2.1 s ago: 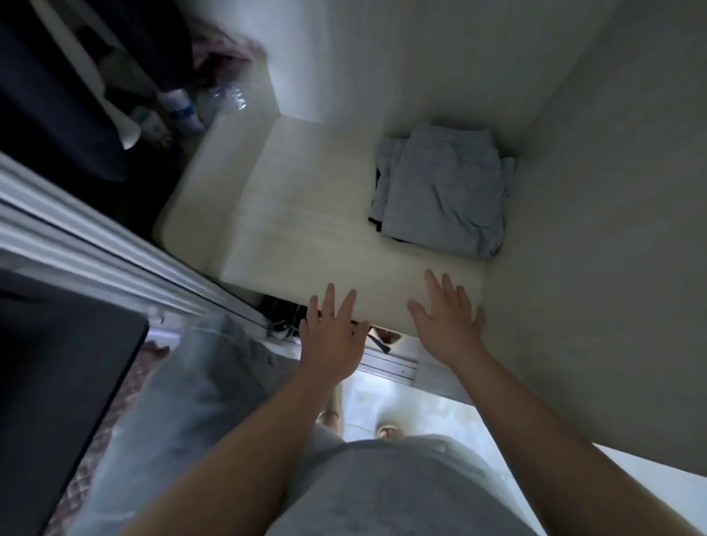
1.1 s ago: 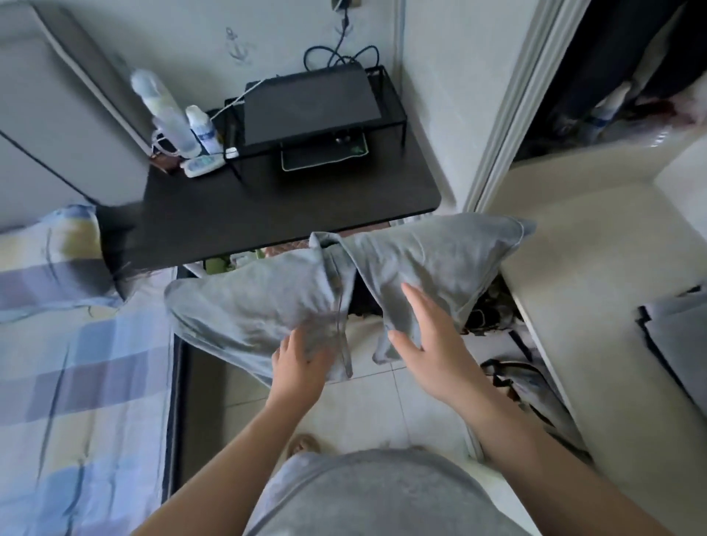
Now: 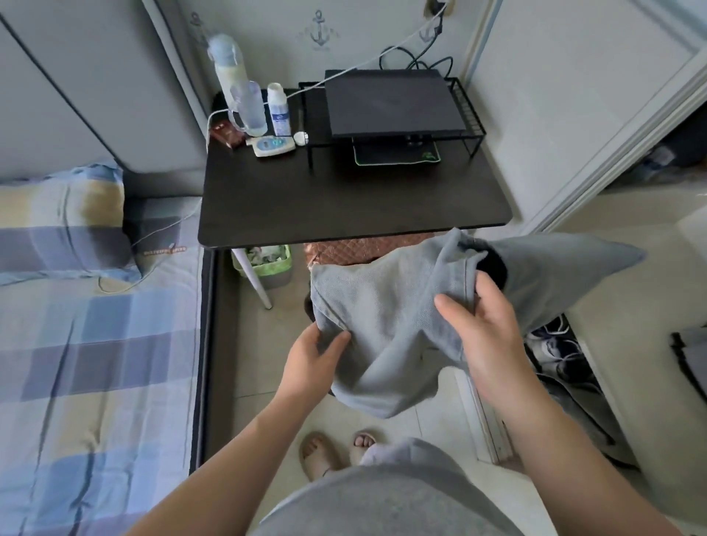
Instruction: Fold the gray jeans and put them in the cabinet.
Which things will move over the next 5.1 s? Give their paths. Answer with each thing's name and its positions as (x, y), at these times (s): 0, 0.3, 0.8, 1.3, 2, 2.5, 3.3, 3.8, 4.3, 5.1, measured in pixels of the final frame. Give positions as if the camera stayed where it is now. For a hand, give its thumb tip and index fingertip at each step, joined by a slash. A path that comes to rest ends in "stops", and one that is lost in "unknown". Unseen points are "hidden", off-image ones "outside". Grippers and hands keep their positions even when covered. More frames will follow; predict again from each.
gray jeans: (398, 320) (382, 313) (256, 171) hidden outside outside outside outside outside outside
left hand: (343, 332)/(342, 335) (289, 288)/(307, 289) outside unknown
right hand: (437, 296)/(436, 283) (440, 247)/(435, 236) outside unknown

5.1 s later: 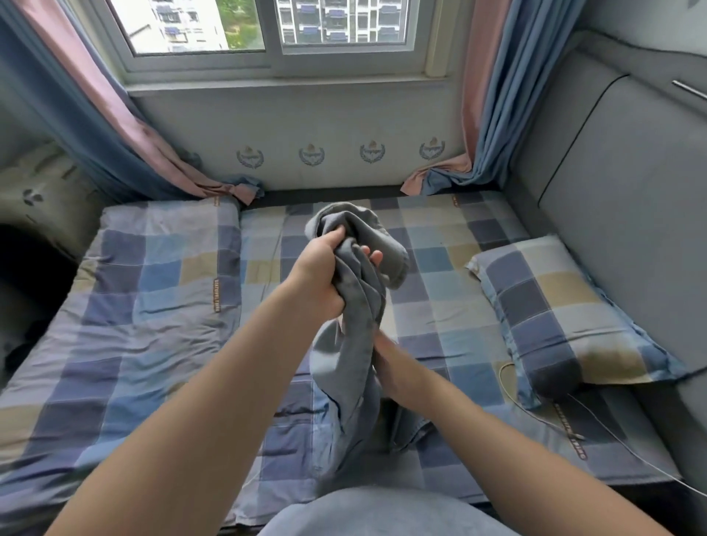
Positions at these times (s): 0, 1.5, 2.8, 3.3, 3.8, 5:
gray jeans: (351, 348) (369, 360) (363, 386) (397, 393) (391, 393) (376, 394)
left hand: (342, 228)/(367, 253) (362, 235)/(372, 245) (327, 315)/(334, 324) (411, 373)/(399, 338) (340, 330)/(356, 329) (305, 332)/(320, 321)
right hand: (354, 331)/(340, 333) (382, 342)/(380, 346) (394, 351)/(389, 348) (372, 313)/(383, 304) (393, 330)/(393, 314) (411, 352)/(408, 349)

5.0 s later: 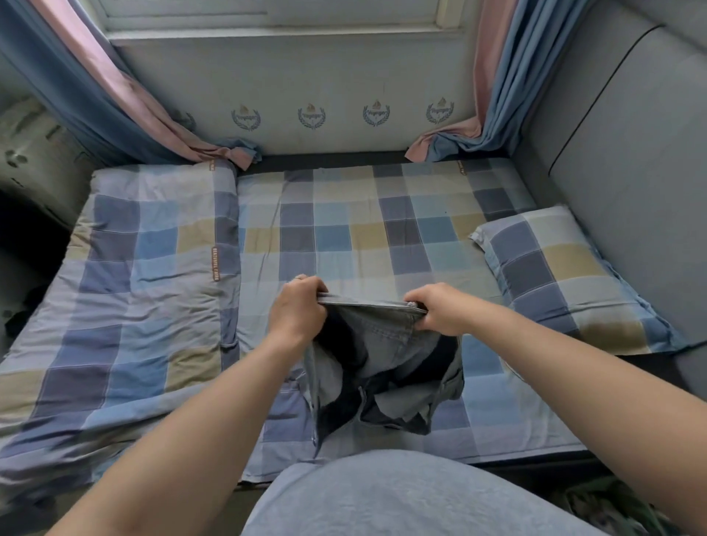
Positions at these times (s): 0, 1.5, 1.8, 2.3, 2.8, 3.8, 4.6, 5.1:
gray jeans: (381, 365) (361, 356) (362, 357) (358, 358) (363, 359) (333, 320) outside outside
left hand: (309, 302)/(324, 291) (270, 350)/(269, 351) (227, 363)/(233, 357) (237, 357)/(249, 343) (240, 360)/(246, 355) (217, 253)/(217, 255) outside unknown
right hand: (417, 323)/(415, 320) (462, 315)/(446, 312) (483, 314)/(461, 301) (462, 312)/(449, 304) (472, 309)/(473, 307) (462, 223)/(469, 229) unknown

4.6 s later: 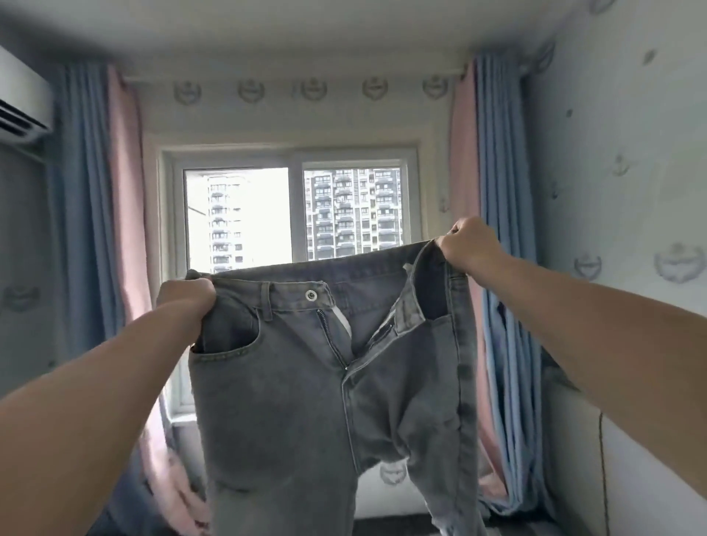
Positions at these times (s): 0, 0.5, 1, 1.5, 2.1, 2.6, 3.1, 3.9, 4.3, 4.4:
gray jeans: (337, 409) (326, 369) (324, 388) (268, 390) (230, 441) (204, 405) (231, 419) (133, 455) outside outside
left hand: (195, 286)/(193, 289) (193, 260)/(207, 262) (193, 272)/(191, 275) (115, 270)/(134, 272) (76, 336)/(99, 338) (96, 280)/(114, 278) (87, 298)/(98, 277) outside unknown
right hand: (444, 240)/(447, 246) (431, 213)/(426, 216) (398, 235)/(391, 241) (298, 224)/(319, 232) (262, 309)/(257, 309) (104, 239)/(116, 261) (185, 298)/(234, 313) (8, 154)/(33, 144) outside unknown

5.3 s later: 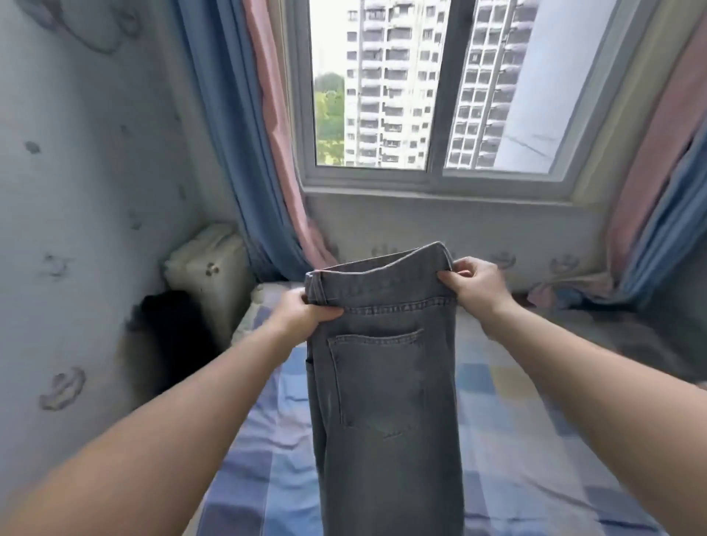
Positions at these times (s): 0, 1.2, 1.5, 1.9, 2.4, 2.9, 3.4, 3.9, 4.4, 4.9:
gray jeans: (387, 409) (363, 519) (363, 519) (363, 519) (363, 519) outside outside outside outside outside
left hand: (339, 320)/(337, 305) (348, 485)/(335, 460) outside outside outside outside outside outside outside unknown
right hand: (437, 276)/(441, 278) (359, 468)/(365, 444) (382, 528)/(393, 505) outside outside outside outside outside outside unknown

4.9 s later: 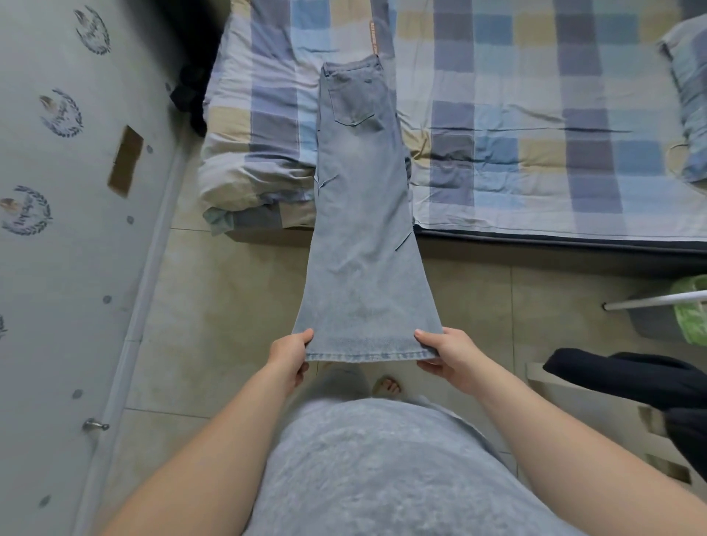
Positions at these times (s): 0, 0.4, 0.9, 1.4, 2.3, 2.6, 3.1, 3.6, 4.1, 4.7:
gray jeans: (362, 216) (355, 181) (352, 132) (360, 99) (356, 129) (356, 129) (356, 129) (357, 135) (358, 138) (355, 123)
left hand: (313, 335)/(312, 346) (299, 256)/(299, 261) (300, 134)/(302, 136) (316, 52)/(320, 50) (324, 60)/(337, 75) (327, 95)/(334, 102) (328, 170)/(319, 173) (334, 173)/(322, 181) (334, 185)/(331, 193) (320, 150)/(304, 145)
right hand: (412, 334)/(411, 333) (399, 249)/(400, 253) (401, 130)/(399, 133) (409, 38)/(408, 38) (390, 52)/(380, 75) (391, 81)/(376, 97) (397, 171)/(394, 181) (382, 173)/(394, 189) (390, 186)/(395, 196) (403, 141)/(412, 146)

